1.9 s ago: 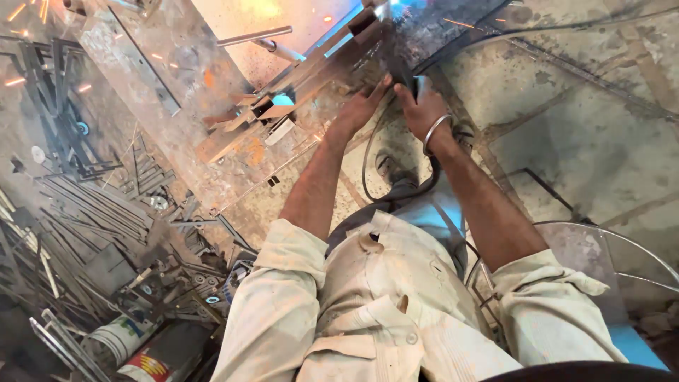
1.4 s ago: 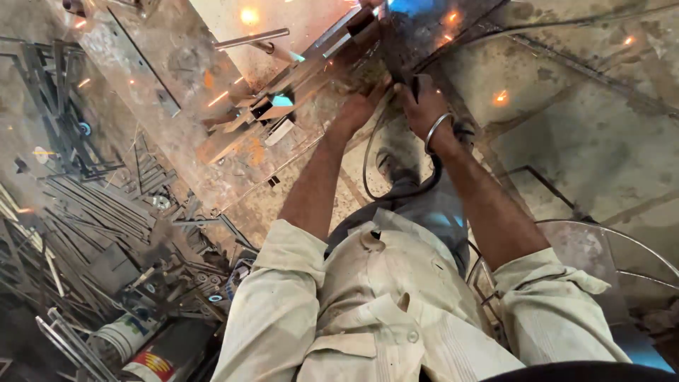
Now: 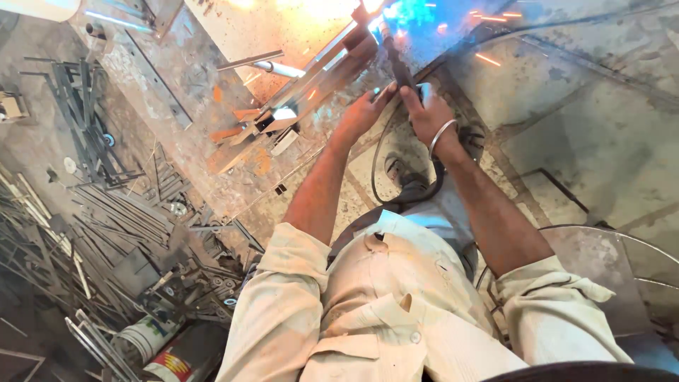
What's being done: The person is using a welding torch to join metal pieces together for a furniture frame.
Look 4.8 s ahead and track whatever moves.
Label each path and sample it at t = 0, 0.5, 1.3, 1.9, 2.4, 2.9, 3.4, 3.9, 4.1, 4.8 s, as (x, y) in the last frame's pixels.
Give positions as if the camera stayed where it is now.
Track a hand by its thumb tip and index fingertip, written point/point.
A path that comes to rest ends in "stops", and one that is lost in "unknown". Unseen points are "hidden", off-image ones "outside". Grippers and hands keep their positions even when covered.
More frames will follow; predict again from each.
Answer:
black welding torch with cable: (402, 74) (404, 74) (405, 74) (407, 74) (408, 74) (442, 59) (465, 31) (193, 65) (184, 41) (227, 48)
left hand: (392, 89)/(383, 95) (393, 89)/(388, 97) (394, 88)/(384, 96) (398, 89)/(392, 82) (398, 90)/(397, 86) (399, 91)/(383, 89) (395, 147)/(409, 132) (151, 66)/(185, 69) (160, 42)/(184, 40) (190, 114)/(190, 115)
right hand: (403, 88)/(413, 99) (404, 89)/(413, 96) (406, 89)/(415, 98) (408, 88)/(415, 98) (408, 88)/(416, 94) (442, 77)/(440, 81) (458, 60)/(431, 72) (301, 104)/(300, 44) (385, 80)/(391, 30) outside

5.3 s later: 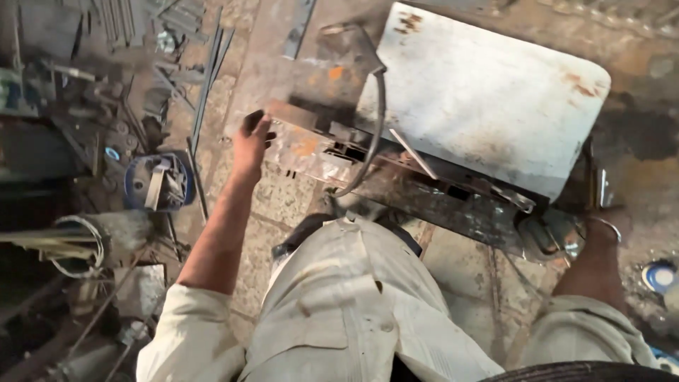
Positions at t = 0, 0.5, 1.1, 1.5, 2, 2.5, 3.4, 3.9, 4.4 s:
short flat metal bracket: (598, 189) (563, 279) (217, 121) (261, 134) hidden hidden hidden (277, 140) (288, 93)
left hand: (267, 119)/(264, 112) (268, 94)/(279, 81) (274, 153)/(298, 116) (302, 145)/(315, 136) (298, 154)/(321, 140) (297, 145)/(308, 138) (310, 144)/(325, 136) (313, 142)/(329, 134) (310, 138)/(328, 128)
right hand: (589, 206)/(607, 213) (573, 307)/(560, 306) (275, 150)/(280, 147) (284, 137)/(291, 140) (264, 163)/(263, 169) (246, 119)/(260, 118) (336, 164)/(342, 178) (296, 169)/(305, 179) (306, 127)/(318, 133)

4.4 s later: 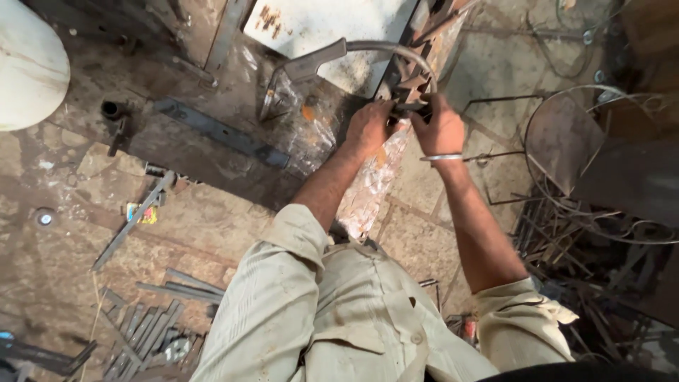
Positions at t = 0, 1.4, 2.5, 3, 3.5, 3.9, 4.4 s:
black welding torch with cable: (312, 62) (478, 6) (442, 189) (425, 180) (419, 169) stops
short flat metal bracket: (412, 107) hidden (414, 90) (416, 89) (417, 87) stops
left hand: (402, 124)/(393, 104) (492, 45)/(475, 50) (417, 107)/(400, 93) unknown
right hand: (411, 114)/(424, 99) (500, 187)/(516, 172) (436, 196)/(426, 191) (420, 183)/(412, 190) (415, 168)/(408, 180) (419, 166)/(414, 177) (420, 165)/(416, 178)

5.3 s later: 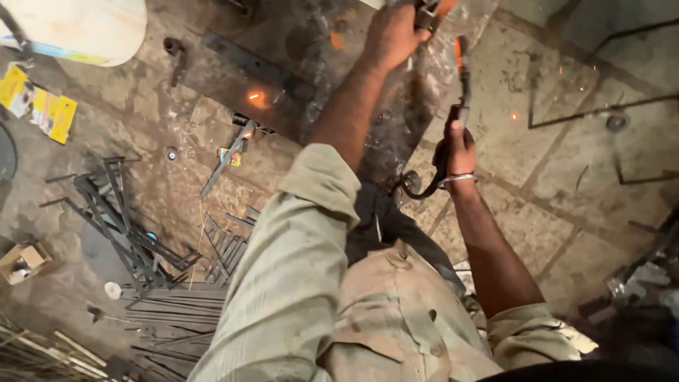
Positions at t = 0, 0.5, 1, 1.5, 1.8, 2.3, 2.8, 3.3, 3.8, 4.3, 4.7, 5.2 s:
black welding torch with cable: (458, 117) (522, 151) (353, 103) (349, 69) (347, 54) (348, 50) (348, 49) (348, 50) (352, 52) (350, 50) (351, 54) (353, 59)
short flat metal bracket: (426, 15) outside outside stops
left hand: (427, 34)/(413, 21) (404, 18)/outside (350, 53)/(362, 78) (350, 47)/(368, 67) (352, 31)/(366, 63) (352, 22)/(367, 58) (354, 25)/(367, 59) (355, 27)/(368, 60) (355, 28)/(367, 61) (355, 26)/(363, 61) (355, 35)/(355, 72) (356, 47)/(350, 79)
right hand: (458, 122)/(448, 132) (507, 164)/(492, 141) (347, 111)/(360, 104) (334, 76)/(356, 77) (332, 59)/(354, 61) (332, 55)/(351, 65) (332, 54)/(348, 65) (333, 55)/(348, 66) (338, 60)/(351, 70) (337, 59)/(351, 70) (342, 63)/(352, 74) (342, 69)/(354, 79)

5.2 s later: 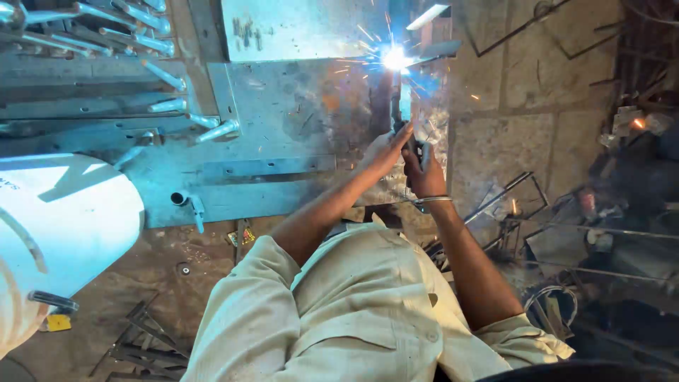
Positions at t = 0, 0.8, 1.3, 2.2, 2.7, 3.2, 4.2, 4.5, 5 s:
left hand: (409, 127)/(403, 149) (410, 127)/(408, 146) (411, 129)/(408, 144) (412, 128)/(406, 148) (412, 129)/(407, 147) (415, 130)/(407, 148) (417, 129)/(407, 151) (416, 129)/(408, 145) (419, 133)/(413, 135)

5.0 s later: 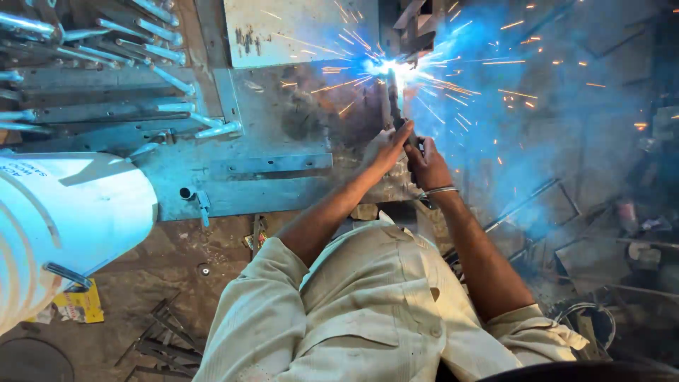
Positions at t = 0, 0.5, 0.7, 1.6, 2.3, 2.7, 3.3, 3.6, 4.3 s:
black welding torch with cable: (406, 132) (446, 137) (451, 136) (442, 117) (439, 114) (438, 113) (437, 113) (437, 111) (452, 104)
left hand: (408, 131)/(408, 135) (430, 135)/(418, 130) (439, 132)/(411, 131) (450, 119)/(418, 128) (446, 114)/(412, 122) (444, 113)/(412, 122) (439, 114)/(406, 122) (440, 114)/(406, 122) (434, 124)/(402, 129)
right hand: (407, 146)/(413, 143) (450, 149)/(451, 138) (455, 145)/(453, 137) (449, 122)/(450, 129) (443, 120)/(446, 129) (444, 119)/(447, 129) (445, 118)/(448, 128) (445, 116)/(446, 127) (457, 108)/(455, 120)

